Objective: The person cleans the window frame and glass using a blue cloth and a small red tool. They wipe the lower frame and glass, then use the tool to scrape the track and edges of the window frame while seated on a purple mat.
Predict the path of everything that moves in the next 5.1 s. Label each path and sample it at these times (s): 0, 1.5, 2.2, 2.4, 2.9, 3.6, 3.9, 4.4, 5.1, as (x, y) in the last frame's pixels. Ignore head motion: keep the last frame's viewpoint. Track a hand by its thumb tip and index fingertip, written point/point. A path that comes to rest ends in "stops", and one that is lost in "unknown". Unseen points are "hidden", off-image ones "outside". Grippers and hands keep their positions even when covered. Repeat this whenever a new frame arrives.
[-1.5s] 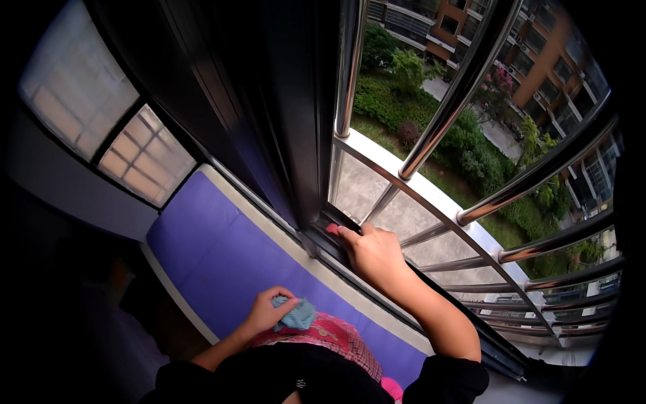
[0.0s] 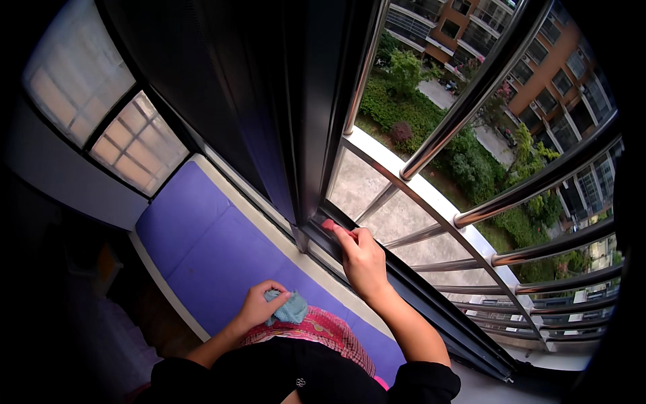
small red scraper tool: (331, 225) (327, 223) (322, 219) (325, 221) (329, 224) (333, 227) (335, 235) (334, 233) (340, 244)
right hand: (346, 243)/(338, 229) (340, 237)/(336, 226) (336, 232)/(329, 224) (338, 234)/(330, 223) (348, 238)/(338, 229) (340, 247)/(339, 233) (340, 245)/(347, 241) (337, 241)/(347, 246) (346, 252)/(346, 242)

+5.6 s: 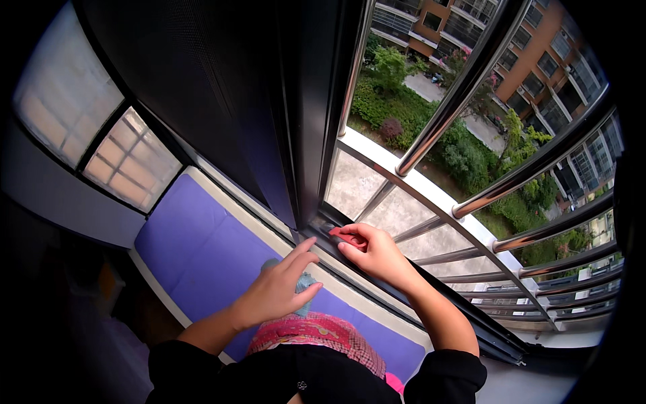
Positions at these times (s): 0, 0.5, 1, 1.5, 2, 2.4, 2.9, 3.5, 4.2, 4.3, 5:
blue cloth: (299, 286) (274, 258) (276, 258) (280, 266) (283, 259) (284, 256) (287, 256) (288, 256) (307, 292) (307, 292) (273, 272)
left hand: (315, 285)/(315, 255) (314, 263)/(312, 242) (315, 255)/(314, 244) (321, 263)/(320, 244) (319, 261)/(317, 245) (320, 262)/(320, 244) (322, 262)/(321, 245) (323, 265)/(321, 254) (306, 287)/(303, 269) (306, 287)/(302, 270) (320, 270)/(320, 252)
right hand: (342, 243)/(339, 234) (339, 248)/(337, 238) (350, 243)/(345, 235) (348, 245)/(343, 235) (351, 246)/(347, 237) (350, 250)/(348, 240) (347, 247)/(343, 235) (346, 246)/(342, 235) (347, 249)/(344, 236) (350, 250)/(346, 237) (366, 247)/(361, 238)

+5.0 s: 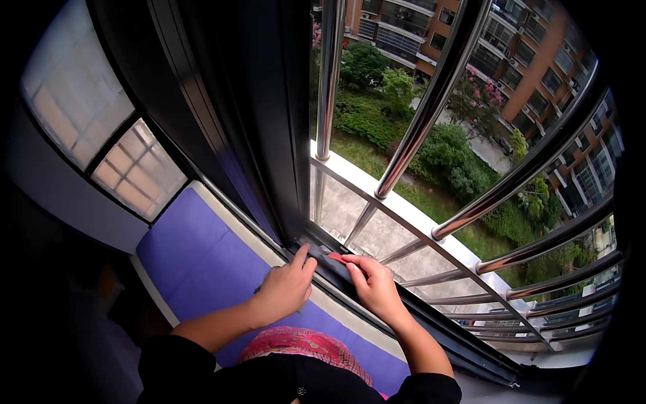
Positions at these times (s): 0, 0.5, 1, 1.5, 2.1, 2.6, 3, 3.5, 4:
small red scraper tool: (335, 257) (320, 252) (321, 251) (327, 254) (321, 251) (325, 254) (322, 252) (320, 249) (357, 252)
blue cloth: (262, 285) (292, 297) (295, 297) (300, 298) (300, 289) (304, 289) (305, 290) (277, 262) (291, 267)
left hand: (307, 286)/(308, 269) (293, 288)/(289, 279) (297, 288)/(293, 275) (308, 280)/(307, 258) (307, 279)/(303, 262) (309, 278)/(305, 261) (309, 279)/(308, 262) (304, 277)/(305, 264) (330, 282)/(334, 272)
right hand: (350, 266)/(347, 258) (332, 260)/(330, 253) (334, 262)/(331, 253) (340, 266)/(336, 256) (334, 264)/(331, 254) (339, 267)/(336, 257) (333, 263)/(331, 254) (332, 262)/(328, 251) (373, 265)/(369, 253)

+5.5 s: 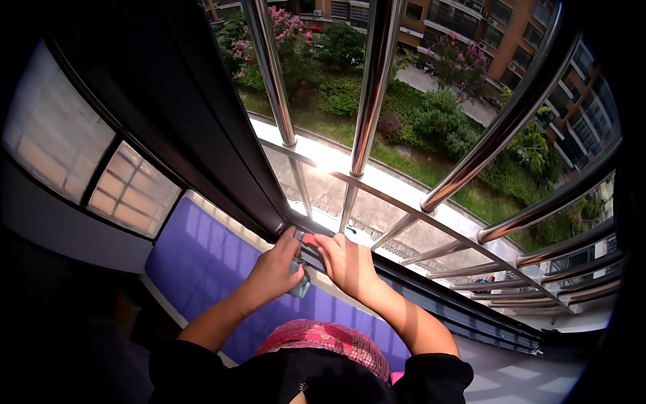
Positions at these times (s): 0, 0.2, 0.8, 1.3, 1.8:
small red scraper tool: (309, 239) (307, 238) (319, 239) (382, 222) (380, 243)
blue cloth: (299, 282) (297, 284) (269, 264) (327, 297) (320, 300)
left hand: (301, 268)/(294, 254) (299, 270)/(296, 252) (304, 274)/(304, 261) (328, 282)/(336, 261) (319, 283)/(327, 265)
right hand: (323, 250)/(320, 238) (321, 249)/(319, 238) (334, 252)/(331, 238) (391, 231)/(385, 230) (381, 249)/(381, 247)

